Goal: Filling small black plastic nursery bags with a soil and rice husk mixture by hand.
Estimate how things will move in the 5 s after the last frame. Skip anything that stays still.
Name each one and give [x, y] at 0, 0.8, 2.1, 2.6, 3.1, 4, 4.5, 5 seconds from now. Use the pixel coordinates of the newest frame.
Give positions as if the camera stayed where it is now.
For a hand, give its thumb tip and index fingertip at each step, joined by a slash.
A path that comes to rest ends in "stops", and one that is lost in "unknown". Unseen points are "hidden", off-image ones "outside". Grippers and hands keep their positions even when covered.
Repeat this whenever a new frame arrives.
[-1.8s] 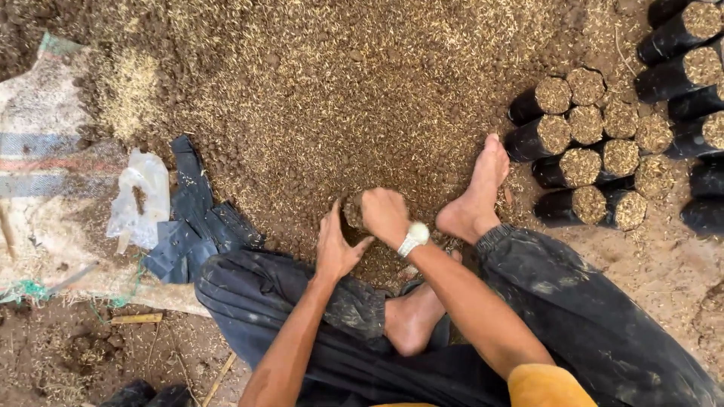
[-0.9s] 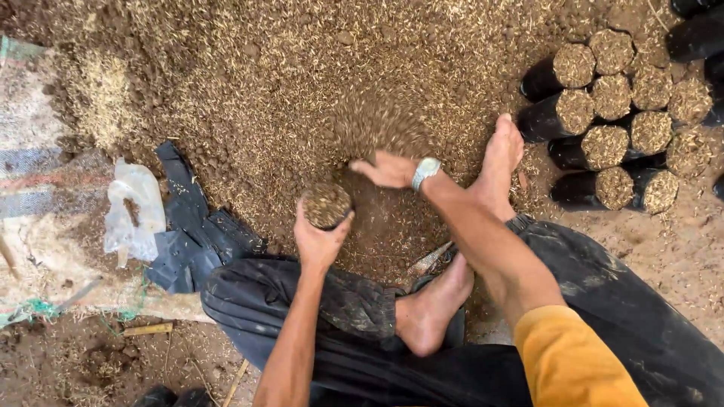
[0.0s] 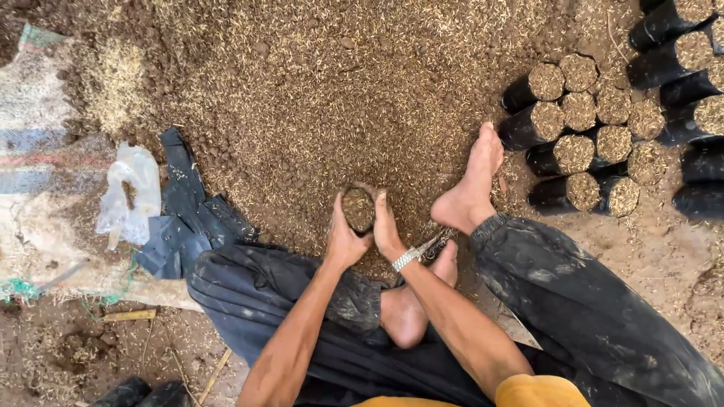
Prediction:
black plastic nursery bag: [359, 210] [362, 228] [355, 218] [355, 218] [355, 218] [347, 225] [368, 216] [361, 219]
left hand: [377, 232]/[343, 189] [378, 244]/[354, 202] [303, 149]/[278, 135] [366, 137]/[350, 97] [365, 248]/[322, 200] [377, 236]/[336, 194] [371, 196]/[364, 186] [377, 161]/[356, 124]
right hand: [386, 183]/[356, 178] [360, 175]/[335, 176] [416, 70]/[401, 79] [385, 109]/[373, 120] [414, 161]/[389, 168] [353, 215]/[353, 212] [410, 175]/[407, 166] [405, 175]/[403, 170]

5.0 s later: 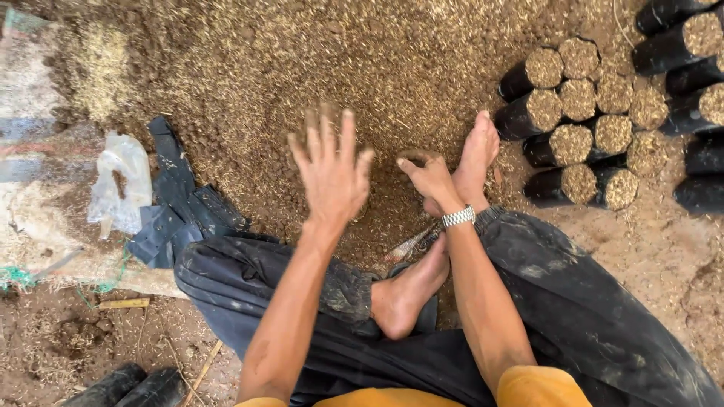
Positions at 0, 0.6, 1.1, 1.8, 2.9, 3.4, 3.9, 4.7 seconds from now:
left hand: [368, 150]/[349, 111] [342, 205]/[326, 216] [336, 206]/[328, 231] [356, 171]/[340, 138] [377, 217]/[368, 210] [386, 212]/[375, 181] [386, 202]/[372, 178] [378, 196]/[360, 166]
right hand: [400, 166]/[398, 160] [353, 194]/[374, 195] [355, 200]/[368, 206] [375, 127]/[373, 141] [389, 168]/[395, 159] [405, 166]/[406, 162] [402, 179]/[404, 174] [399, 180]/[400, 174]

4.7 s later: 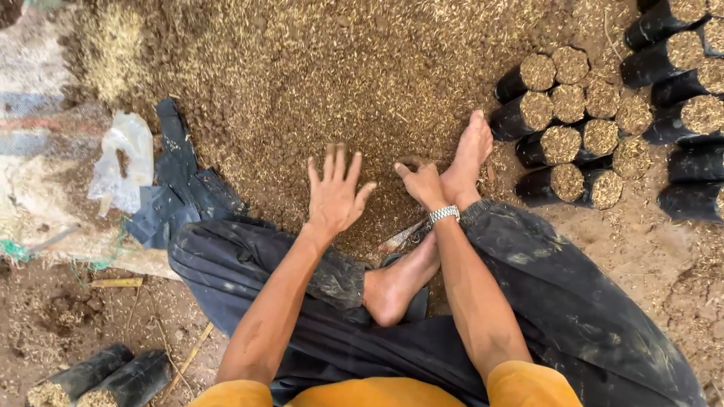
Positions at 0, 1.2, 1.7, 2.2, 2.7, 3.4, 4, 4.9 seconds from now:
black plastic nursery bag: hidden [384, 157] [542, 140] [508, 154] stops
black plastic nursery bag: hidden hidden hidden hidden [205, 181] [293, 176] [331, 158] [327, 184]
left hand: [374, 181]/[358, 153] [335, 157]/[338, 159] [360, 172]/[357, 155] [228, 187]/[192, 181] [205, 189]/[193, 189] [283, 151]/[294, 172] [323, 182]/[322, 195] [312, 192]/[305, 184]
right hand: [395, 170]/[396, 165] [382, 168]/[387, 136] [503, 151]/[538, 122] [429, 131]/[445, 128] [343, 196]/[348, 186] [318, 179]/[316, 176] [349, 152]/[359, 149] [347, 172]/[349, 165]

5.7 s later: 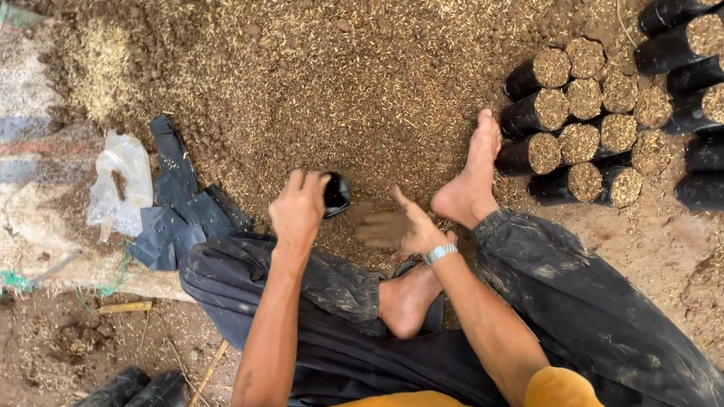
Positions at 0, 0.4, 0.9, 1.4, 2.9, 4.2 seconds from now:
black plastic nursery bag: [334, 194] [329, 197] [335, 188] [343, 196] [302, 199] [344, 208]
left hand: [327, 179]/[319, 179] [315, 180]/[312, 174] [321, 173]/[319, 167] [326, 179]/[334, 187] [284, 197]/[294, 182] [327, 213]/[331, 188]
right hand: [392, 180]/[364, 211] [440, 136]/[408, 159] [419, 127]/[400, 137] [378, 153]/[364, 162] [375, 175]/[345, 201] [356, 195]/[347, 195]

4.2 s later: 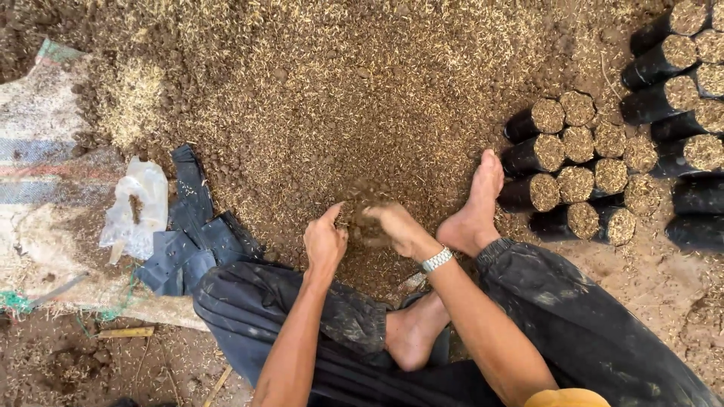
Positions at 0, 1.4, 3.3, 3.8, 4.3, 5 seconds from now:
black plastic nursery bag: [355, 224] [367, 220] [365, 221] [356, 226] [360, 218] [374, 216]
left hand: [339, 228]/[344, 204] [361, 211]/[356, 200] [374, 238]/[362, 202] [354, 243]/[356, 208] [378, 243]/[334, 207] [402, 228]/[355, 200]
right hand: [369, 209]/[360, 210] [432, 176]/[414, 178] [425, 215]/[402, 227] [413, 129]/[383, 144] [408, 142]/[391, 153] [395, 165]/[388, 163]

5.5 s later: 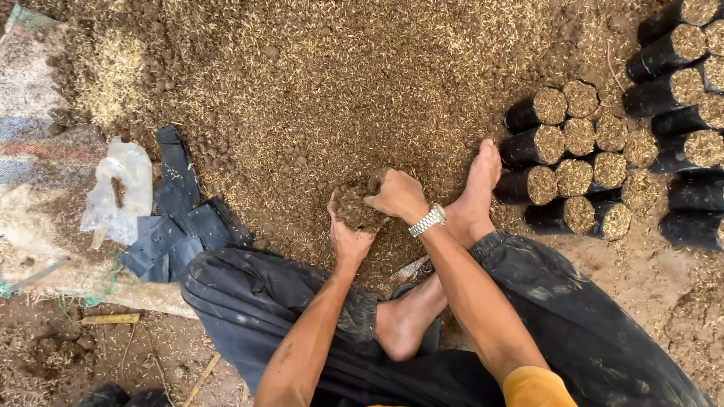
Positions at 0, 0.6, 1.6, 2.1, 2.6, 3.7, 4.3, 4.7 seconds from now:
black plastic nursery bag: [359, 208] [376, 204] [365, 209] [364, 208] [366, 208] [362, 207] [357, 201] [357, 201]
left hand: [380, 222]/[347, 197] [401, 211]/[379, 173] [372, 241]/[344, 186] [373, 229]/[345, 185] [376, 232]/[344, 188] [367, 230]/[348, 191] [322, 131]/[290, 119] [352, 132]/[341, 110]
right hand: [365, 197]/[386, 203] [398, 173]/[396, 170] [393, 184]/[368, 174] [398, 189]/[366, 170] [410, 184]/[371, 172] [398, 190]/[362, 176] [417, 70]/[395, 80] [393, 117]/[381, 126]

